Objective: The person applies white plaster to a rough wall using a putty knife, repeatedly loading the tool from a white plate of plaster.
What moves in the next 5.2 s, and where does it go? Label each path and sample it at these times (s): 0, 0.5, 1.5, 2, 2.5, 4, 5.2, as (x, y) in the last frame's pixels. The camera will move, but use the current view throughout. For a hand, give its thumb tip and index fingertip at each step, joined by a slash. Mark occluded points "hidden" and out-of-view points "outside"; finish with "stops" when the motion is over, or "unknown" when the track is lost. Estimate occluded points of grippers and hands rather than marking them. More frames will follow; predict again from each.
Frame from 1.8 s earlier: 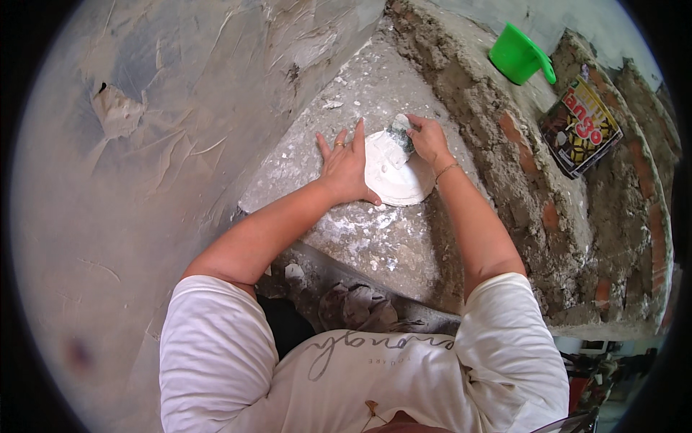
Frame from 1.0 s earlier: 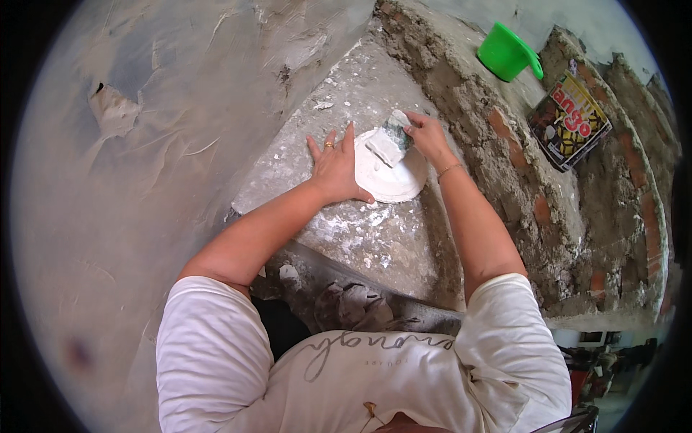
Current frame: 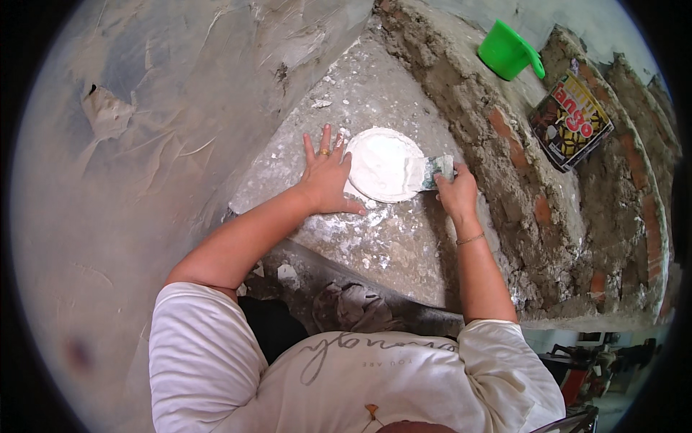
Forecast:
plaster-covered putty knife: (428, 173) (422, 179) (402, 164) (406, 152) (422, 155) (382, 62) outside
left hand: (360, 211)/(346, 150) (368, 214)/(346, 154) (393, 209)/(383, 132) (402, 208)/(385, 121) (390, 224)/(407, 157) (306, 217)/(274, 176) (308, 217)/(276, 178)
right hand: (439, 175)/(449, 166) (431, 182)/(439, 179) (413, 175)/(415, 172) (414, 169)/(415, 163) (424, 171)/(426, 160) (387, 78)/(388, 64) (323, 12)/outside

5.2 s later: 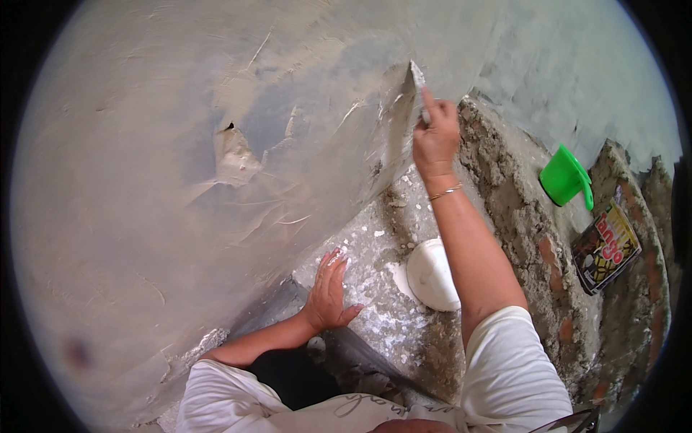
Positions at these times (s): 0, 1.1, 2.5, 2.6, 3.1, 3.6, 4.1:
plaster-covered putty knife: (417, 84) (447, 125) (407, 107) (407, 88) (451, 99) (431, 110) (407, 168)
right hand: (425, 121)/(427, 89) (436, 137)/(440, 129) (405, 93)/(402, 103) (403, 73)/(401, 86) (444, 106)/(449, 114) (426, 135)/(432, 114) (402, 185)/(407, 162)

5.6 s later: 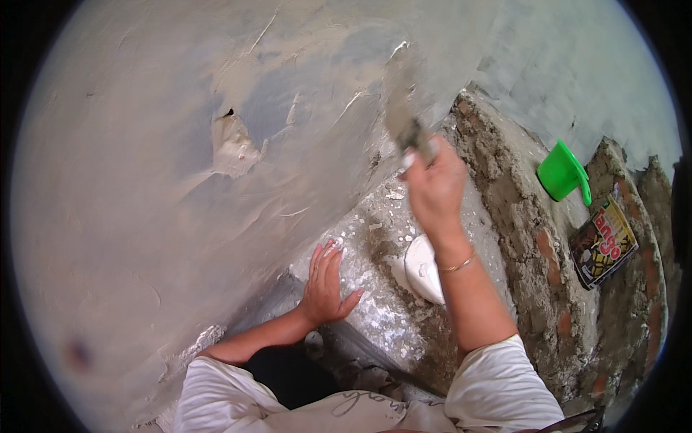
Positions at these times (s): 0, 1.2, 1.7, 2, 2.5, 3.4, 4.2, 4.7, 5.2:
plaster-covered putty knife: (411, 134) (376, 109) (434, 56) (370, 129) (441, 107) (419, 114) (412, 153) (440, 84) (435, 126)
right hand: (407, 153)/(411, 132) (366, 146)/(372, 109) (433, 77)/(438, 69) (370, 172)/(371, 137) (432, 118)/(436, 113) (410, 140)/(423, 110) (404, 160)/(402, 165) (436, 107)/(437, 96) (434, 140)/(428, 113)

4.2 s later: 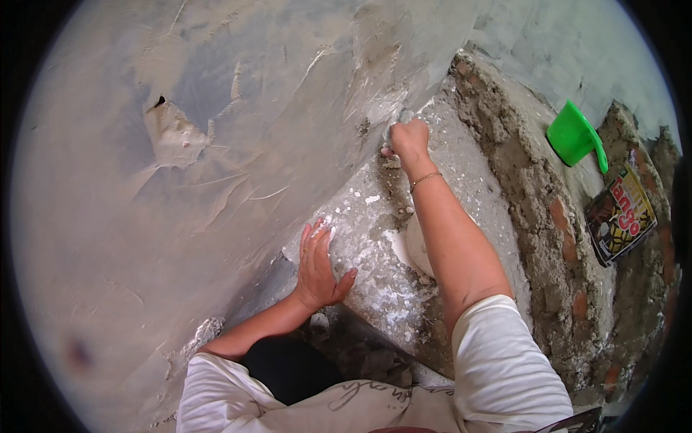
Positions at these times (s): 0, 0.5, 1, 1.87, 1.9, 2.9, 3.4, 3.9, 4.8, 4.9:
plaster-covered putty knife: (402, 118) (420, 38) (418, 84) (378, 122) (397, 114) (400, 111) (381, 75) (427, 62) (417, 54) (385, 56)
right hand: (393, 126)/(392, 131) (418, 63)/(418, 52) (419, 100)/(407, 70) (380, 145)/(378, 108) (384, 143)/(385, 109) (389, 126)/(393, 115) (378, 106)/(380, 88) (424, 87)/(423, 75) (406, 84)/(410, 78) (381, 93)/(386, 72)

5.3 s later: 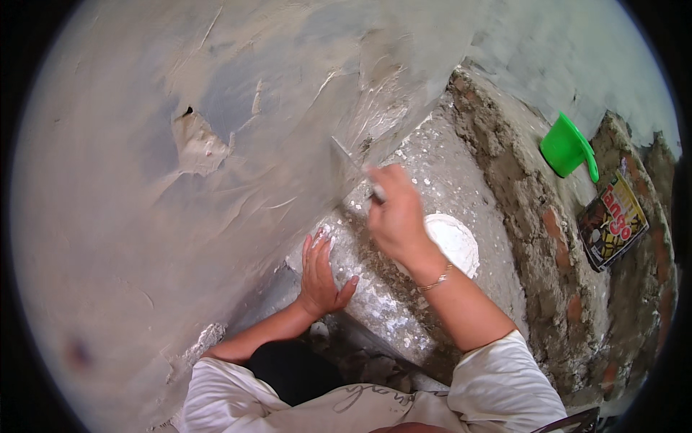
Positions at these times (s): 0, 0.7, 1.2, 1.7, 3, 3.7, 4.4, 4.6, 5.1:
plaster-covered putty knife: (356, 167) (378, 205) (514, 278) (533, 294) (475, 245) (460, 220) (459, 233) (439, 248) (436, 231)
left hand: (356, 276)/(330, 242) (354, 278)/(329, 242) (357, 266)/(348, 231) (414, 215)/(395, 209) (410, 274)/(406, 226) stops
right hand: (375, 198)/(371, 172) (391, 231)/(387, 200) (518, 293)/(514, 276) (537, 308)/(534, 296) (484, 247)/(492, 235) (471, 224)/(469, 219) (463, 241)/(465, 242) (450, 257)/(452, 258) (447, 240)/(438, 233)

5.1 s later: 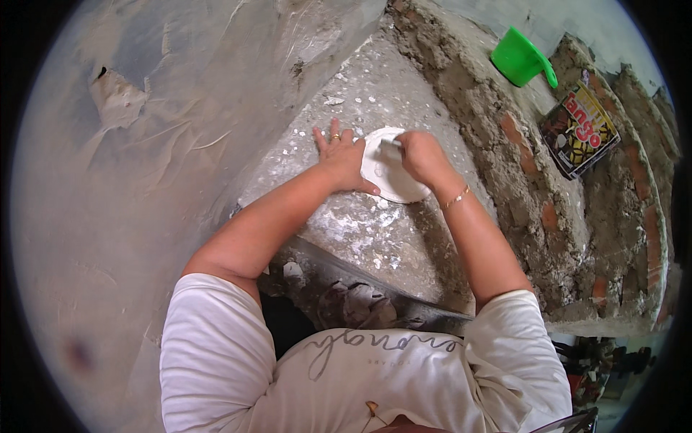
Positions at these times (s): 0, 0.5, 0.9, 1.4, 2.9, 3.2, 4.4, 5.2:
plaster-covered putty knife: (391, 147) (378, 166) (377, 144) (376, 148) (388, 163) (434, 156) (420, 165) (415, 176)
left hand: (374, 192)/(359, 145) (374, 192)/(360, 142) (376, 193)/(361, 137) (371, 193)/(359, 138) (373, 194)/(356, 138) (376, 194)/(357, 139) (376, 194)/(370, 147) (374, 191)/(372, 161)
right hand: (404, 155)/(394, 149) (390, 174)/(379, 165) (391, 149)/(381, 141) (389, 151)/(375, 142) (396, 169)/(394, 159) (445, 150)/(444, 140) (433, 161)/(433, 151) (432, 174)/(436, 167)

